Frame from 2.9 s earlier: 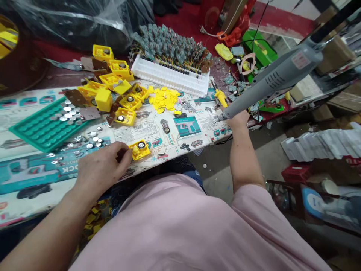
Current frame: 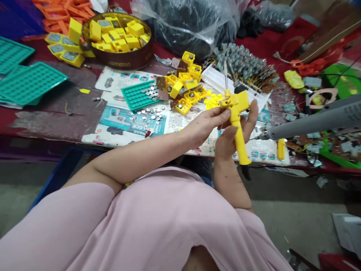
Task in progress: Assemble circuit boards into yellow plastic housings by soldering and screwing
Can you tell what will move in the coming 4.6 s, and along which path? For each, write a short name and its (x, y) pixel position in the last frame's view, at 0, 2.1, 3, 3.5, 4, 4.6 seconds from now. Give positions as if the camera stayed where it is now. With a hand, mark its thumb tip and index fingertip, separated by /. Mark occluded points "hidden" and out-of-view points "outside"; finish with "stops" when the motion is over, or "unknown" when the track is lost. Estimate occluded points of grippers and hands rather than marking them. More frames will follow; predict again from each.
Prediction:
yellow soldering gun: (238, 120) hidden (205, 127) (199, 128) (232, 161) (211, 168)
left hand: (233, 108)/(238, 114) (175, 135)/(174, 137) (177, 131)/(179, 132) (176, 133)/(176, 133) stops

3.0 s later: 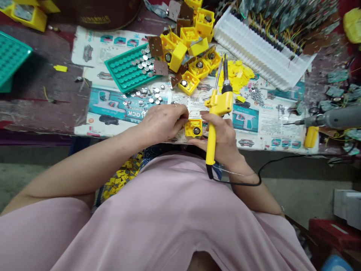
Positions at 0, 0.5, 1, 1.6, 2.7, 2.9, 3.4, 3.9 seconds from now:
yellow soldering gun: (217, 113) (210, 114) (257, 164) (225, 169) (230, 127) (205, 116) (225, 122) hidden
right hand: (189, 138)/(199, 118) (188, 136)/(193, 119) (241, 167)/(258, 143) (211, 164)/(217, 165) (207, 142)/(216, 125) (181, 133)/(195, 114) (202, 138)/(211, 119) unknown

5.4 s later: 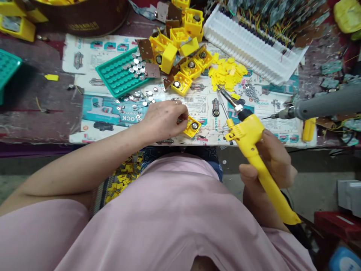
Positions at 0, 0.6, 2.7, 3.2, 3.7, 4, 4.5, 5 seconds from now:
yellow soldering gun: (255, 151) (230, 124) hidden (231, 168) (249, 159) (253, 152) (252, 150) (266, 142)
left hand: (184, 120)/(182, 120) (180, 119)/(182, 117) (177, 128)/(178, 128) (176, 129)/(178, 130) (174, 128)/(177, 130) (174, 128)/(176, 130) (174, 129)/(176, 131) (165, 123)/(165, 121)
right hand: (241, 166)/(259, 135) (206, 137)/(209, 126) unknown

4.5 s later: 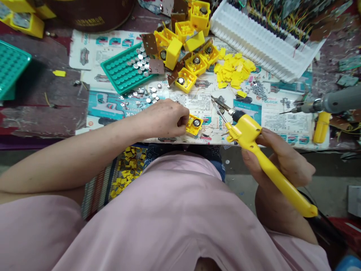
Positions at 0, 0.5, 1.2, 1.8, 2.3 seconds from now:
yellow soldering gun: (258, 151) (273, 143) (214, 104) (221, 108) (222, 111)
small brown circuit board: hidden (176, 127) (188, 115) (196, 111) (194, 111)
left hand: (177, 127)/(179, 129) (168, 120)/(168, 118) (184, 111)/(186, 109) (190, 114)/(195, 97) (191, 118)/(193, 114)
right hand: (238, 149)/(265, 131) (251, 158)/(271, 130) (190, 120)/(198, 103) (196, 119)/(210, 102) (197, 118)/(211, 107)

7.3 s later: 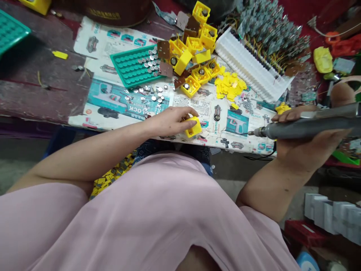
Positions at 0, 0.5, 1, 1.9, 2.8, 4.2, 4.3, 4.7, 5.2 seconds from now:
yellow plastic housing with speaker: (193, 127) (194, 120) (160, 109) (110, 109) (127, 121) (137, 121) (135, 121) (128, 115) (141, 115)
small brown circuit board: hidden hidden (162, 132) (124, 129) (128, 137) (140, 136) (139, 135) (132, 129) (144, 129)
grey electric screwdriver: (310, 125) (318, 128) (333, 129) stops
silver button battery: hidden hidden hidden hidden (142, 121) (143, 120) (141, 120) (133, 112) (146, 114)
silver button battery: hidden hidden hidden hidden hidden hidden hidden (165, 97) (147, 112)
left hand: (195, 122)/(197, 117) (194, 118)/(193, 109) (163, 114)/(153, 102) (98, 100)/(125, 102) (125, 123)/(143, 117) (130, 120)/(151, 112) (127, 118)/(149, 110) (121, 112)/(141, 105) (137, 114)/(153, 108)
right hand: (332, 134)/(342, 90) (340, 132)/outside (211, 128)/(209, 121) (165, 87)/(168, 93) (149, 121)/(143, 122) (149, 123)/(143, 121) (152, 114)/(147, 113) (165, 98)/(167, 99) (153, 114)/(147, 113)

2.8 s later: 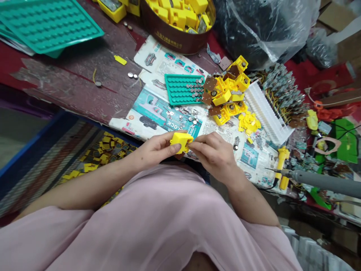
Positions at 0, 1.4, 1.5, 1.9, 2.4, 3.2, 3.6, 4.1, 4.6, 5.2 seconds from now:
yellow plastic housing with speaker: (181, 142) (183, 140) (182, 140) (178, 133) (186, 135) (199, 139) (207, 140) (209, 140) (208, 140) (206, 136)
small brown circuit board: (179, 156) (183, 154) (182, 153) (178, 147) (185, 148) (199, 157) (207, 155) (208, 154) (207, 154) (207, 150)
small yellow battery cover: hidden hidden hidden hidden hidden hidden hidden hidden (242, 132) (231, 135)
silver button battery: (189, 142) (189, 140) (187, 140) (183, 133) (191, 136) (203, 141) (211, 141) (213, 141) (212, 141) (210, 137)
silver button battery: hidden hidden hidden (196, 118) (193, 134) (204, 137) (212, 138) (214, 137) (213, 138) (211, 134)
left hand: (187, 146)/(190, 138) (186, 142)/(191, 133) (184, 139)/(190, 131) (180, 134)/(186, 126) (190, 137)/(193, 129) (201, 133)/(203, 135) (214, 140)/(212, 136) (210, 135)/(212, 133) (210, 136)/(211, 133) (209, 133)/(209, 130)
right hand: (196, 144)/(190, 143) (193, 144)/(189, 142) (196, 137)/(192, 134) (198, 119)/(197, 119) (198, 138)/(194, 136) (223, 125)/(218, 128) (244, 133)/(238, 132) (242, 130)/(238, 132) (243, 131)/(239, 132) (233, 139)/(229, 130)

